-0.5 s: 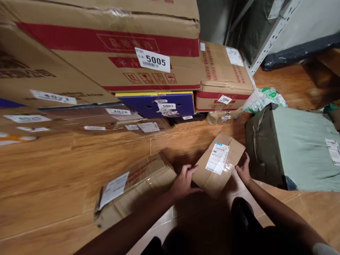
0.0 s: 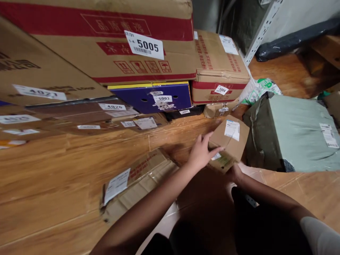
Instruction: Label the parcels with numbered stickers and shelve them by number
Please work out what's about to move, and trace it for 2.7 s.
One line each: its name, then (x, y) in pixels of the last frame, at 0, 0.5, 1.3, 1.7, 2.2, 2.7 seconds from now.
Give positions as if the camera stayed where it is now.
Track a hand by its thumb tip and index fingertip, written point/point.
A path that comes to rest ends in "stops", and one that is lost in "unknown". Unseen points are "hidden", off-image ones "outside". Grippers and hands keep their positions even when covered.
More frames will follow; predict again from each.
small cardboard box with green print: (228, 144) (227, 137) (230, 138) (230, 139) (227, 154) (223, 154)
left hand: (221, 149)/(213, 133) (221, 132)/(211, 129) (222, 132)/(212, 132) (221, 137)/(213, 131) (219, 178)/(216, 157) (220, 172)/(205, 150)

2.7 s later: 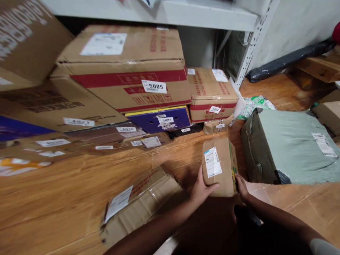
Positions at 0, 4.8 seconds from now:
small cardboard box with green print: (219, 167) (219, 44)
creased cardboard box with white label: (139, 205) (272, 76)
left hand: (217, 186)/(202, 165) (261, 95)/(266, 73)
right hand: (235, 173)/(230, 176) (284, 94)/(259, 90)

